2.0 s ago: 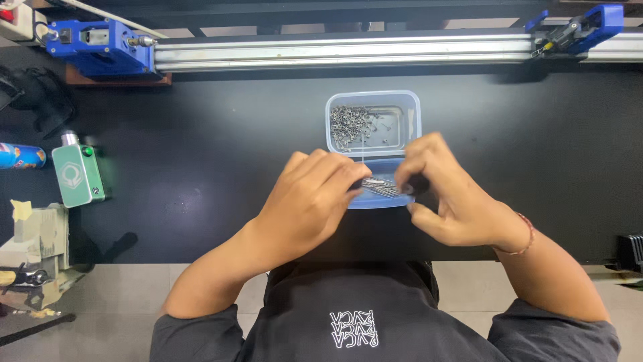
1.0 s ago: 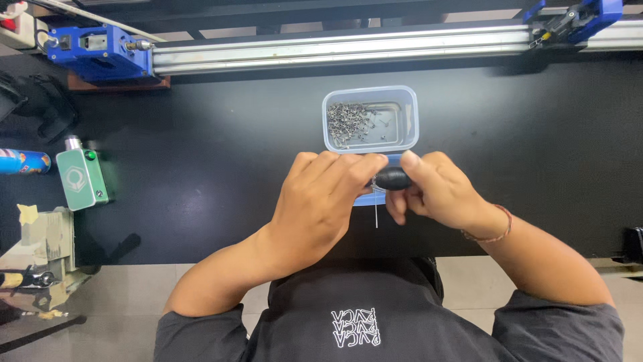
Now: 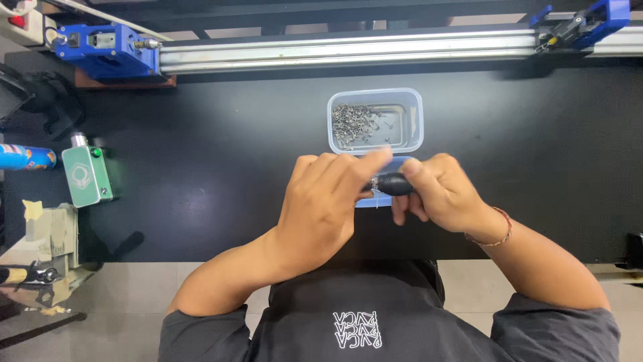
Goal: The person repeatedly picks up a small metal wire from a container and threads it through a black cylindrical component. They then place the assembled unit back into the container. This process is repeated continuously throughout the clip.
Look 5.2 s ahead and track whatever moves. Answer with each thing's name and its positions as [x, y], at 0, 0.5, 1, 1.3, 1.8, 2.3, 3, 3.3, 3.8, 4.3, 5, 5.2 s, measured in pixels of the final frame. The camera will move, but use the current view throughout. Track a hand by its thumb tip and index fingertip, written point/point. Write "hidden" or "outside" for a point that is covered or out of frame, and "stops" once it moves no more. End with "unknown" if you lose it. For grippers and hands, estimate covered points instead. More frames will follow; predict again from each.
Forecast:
black coiling tool with metal rod: [367, 186] [364, 186] [359, 179] [301, 133] [328, 182] [355, 207] [359, 180] [361, 183] [361, 181] [363, 183] [344, 181] [356, 186]
black cylindrical winding cap: [395, 184] [393, 185] [389, 178] [412, 172] hidden hidden [417, 187] [401, 177] [387, 179] [388, 180] [387, 184] [384, 184]
thin metal wire: [376, 193] [373, 187] [369, 178] hidden hidden hidden hidden hidden hidden hidden hidden hidden
thin metal wire: hidden hidden hidden hidden hidden [368, 207] [365, 154] [368, 156] [368, 160] [372, 207] [365, 189] [364, 183]
left hand: [348, 174]/[380, 143] [361, 179]/[379, 140] [333, 155]/[366, 133] [304, 141]/[307, 95] [340, 197]/[345, 152] [364, 229]/[369, 206] [362, 184]/[374, 167] [361, 182]/[373, 167] [361, 185]/[373, 164] [363, 183]/[373, 161] [356, 181]/[377, 170] [358, 183]/[371, 170]
right hand: [407, 166]/[400, 212] [402, 168]/[401, 216] [378, 193]/[385, 166] [399, 160]/[402, 156] [390, 177]/[394, 179] [384, 194]/[380, 197] [418, 197]/[399, 192] [407, 180]/[401, 164] [397, 187]/[386, 170] [398, 157]/[408, 223] [400, 158]/[400, 215] [390, 197]/[387, 173]

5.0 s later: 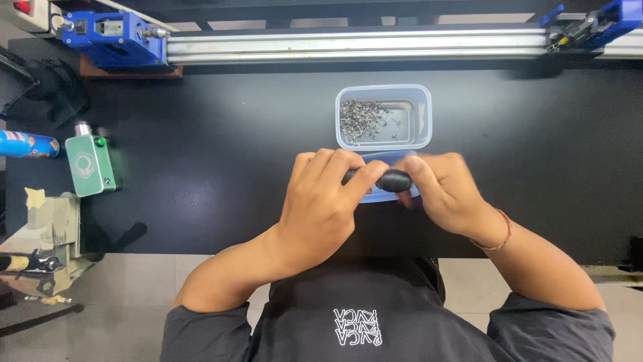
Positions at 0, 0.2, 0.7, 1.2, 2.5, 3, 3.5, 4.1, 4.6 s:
black coiling tool with metal rod: [352, 177] [364, 182] [369, 182] [371, 181] [331, 180] [359, 205] [366, 202] [363, 170] [371, 177]
black cylindrical winding cap: [394, 181] [391, 181] [395, 181] [399, 181] hidden hidden hidden [402, 169] [394, 174]
thin metal wire: hidden hidden hidden hidden hidden [390, 171] [380, 178] [364, 147] [381, 207]
left hand: [364, 177]/[386, 166] [366, 179]/[380, 166] [370, 180]/[384, 163] [371, 178]/[387, 165] [338, 191]/[345, 156] [368, 222]/[372, 201] [374, 212]/[385, 194] [361, 172]/[369, 159] [375, 182]/[386, 162]
right hand: [408, 155]/[406, 212] [397, 194]/[395, 170] [400, 195]/[396, 170] [389, 197]/[394, 164] [389, 170]/[391, 173] [386, 198]/[383, 204] [393, 184]/[384, 188] [409, 176]/[403, 160] [412, 180]/[393, 185]

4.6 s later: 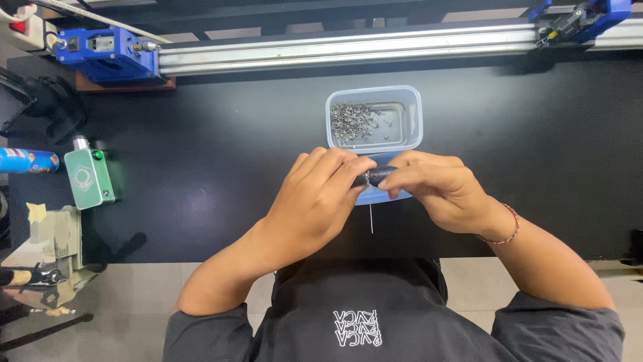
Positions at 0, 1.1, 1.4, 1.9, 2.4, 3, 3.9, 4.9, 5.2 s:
black coiling tool with metal rod: [360, 180] [343, 176] [363, 184] [364, 185] [368, 184] [316, 147] [342, 205] [347, 176] [347, 174]
black cylindrical winding cap: [383, 176] [387, 178] [390, 180] [396, 183] [395, 181] hidden hidden [408, 187] [388, 170]
thin metal wire: [371, 209] [371, 194] [371, 190] [374, 183] [375, 180] hidden hidden hidden hidden
thin metal wire: hidden hidden hidden hidden hidden hidden [366, 207] [349, 149] [348, 147]
left hand: [363, 185]/[374, 165] [335, 176]/[372, 167] [348, 175]/[374, 147] [354, 175]/[379, 143] [349, 166]/[373, 145] [319, 157]/[320, 115] [350, 214]/[359, 191] [349, 182]/[359, 164] [348, 176]/[354, 161]
right hand: [401, 182]/[382, 187] [412, 158]/[384, 171] [402, 162]/[414, 213] [408, 164]/[403, 208] [384, 197]/[390, 169] [371, 187]/[386, 183] [375, 187]/[375, 193] [403, 199]/[395, 196] [392, 174]/[391, 162]

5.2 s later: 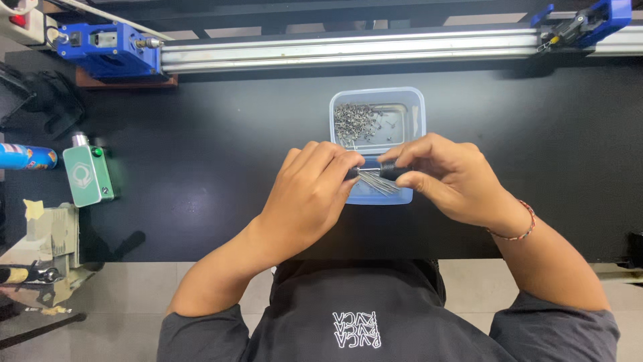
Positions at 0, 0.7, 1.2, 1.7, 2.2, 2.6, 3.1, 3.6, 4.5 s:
black coiling tool with metal rod: [353, 173] [368, 179] [350, 170] [348, 169] [348, 169] [351, 172] [354, 172] [327, 160] [341, 201]
thin metal wire: [355, 147] [386, 213] hidden hidden hidden hidden hidden hidden hidden
left hand: [354, 176]/[361, 160] [371, 185]/[383, 163] [363, 175]/[383, 159] [353, 170]/[379, 164] [353, 172]/[381, 164] [366, 174]/[387, 166] [364, 177]/[370, 119] [336, 170]/[337, 122] [355, 228]/[358, 193]
right hand: [397, 174]/[397, 163] [418, 181]/[390, 183] [410, 162]/[391, 141] [414, 157]/[395, 158] [414, 157]/[392, 167] [408, 154]/[414, 212] [388, 185]/[394, 162] [401, 177]/[397, 185] [388, 188]/[380, 193]

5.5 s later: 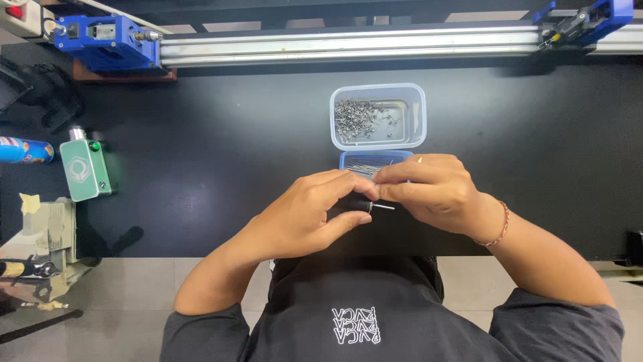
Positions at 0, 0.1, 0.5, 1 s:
black coiling tool with metal rod: [359, 204] [360, 204] [358, 167] [364, 170]
black cylindrical winding cap: hidden hidden [410, 178] [387, 169]
thin metal wire: [388, 167] [383, 170] [361, 140] [371, 150]
left hand: [366, 219]/[374, 200] [368, 215]/[378, 197] [360, 172]/[369, 153] [366, 174]/[377, 155]
right hand: [386, 186]/[382, 199] [387, 187]/[384, 197] [410, 189]/[397, 183] [402, 177]/[391, 168]

